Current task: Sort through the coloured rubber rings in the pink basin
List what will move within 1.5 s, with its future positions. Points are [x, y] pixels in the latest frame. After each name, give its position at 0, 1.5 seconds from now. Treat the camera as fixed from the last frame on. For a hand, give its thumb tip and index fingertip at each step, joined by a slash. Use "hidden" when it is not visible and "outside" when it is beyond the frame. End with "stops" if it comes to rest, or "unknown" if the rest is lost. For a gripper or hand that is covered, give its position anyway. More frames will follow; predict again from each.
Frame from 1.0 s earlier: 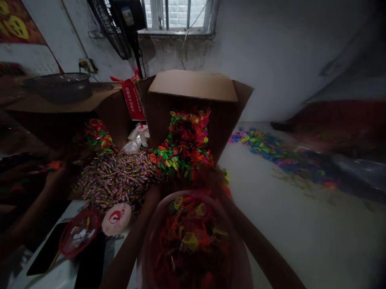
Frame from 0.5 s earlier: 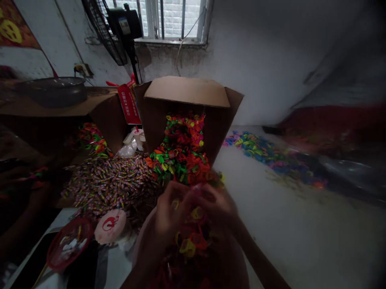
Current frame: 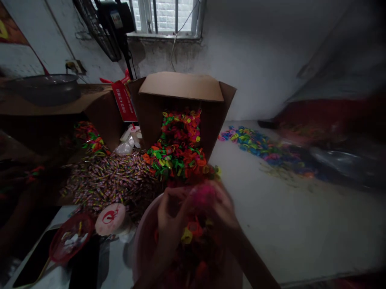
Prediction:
pink rubber ring bunch: [204, 195] [203, 205]
left hand: [192, 195]/[185, 201] [191, 205]/[193, 206]
right hand: [202, 189]/[197, 191] [201, 207]/[196, 202]

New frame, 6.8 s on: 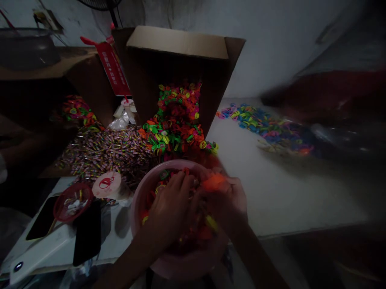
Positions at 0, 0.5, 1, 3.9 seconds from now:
orange rubber ring bunch: [215, 184] [198, 187] [199, 190] [200, 171]
left hand: [199, 190]/[195, 183] [188, 190]/[195, 177] [190, 187]/[187, 195] [185, 168]/[183, 168]
right hand: [208, 179]/[212, 178] [194, 180]/[185, 177] [195, 186]/[191, 184] [198, 160]/[187, 166]

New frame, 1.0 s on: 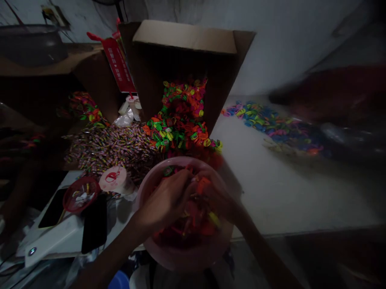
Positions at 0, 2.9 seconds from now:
orange rubber ring bunch: [203, 186] [205, 168]
left hand: [195, 183]/[191, 191] [190, 164]/[188, 164]
right hand: [199, 182]/[195, 180] [203, 157]/[192, 162]

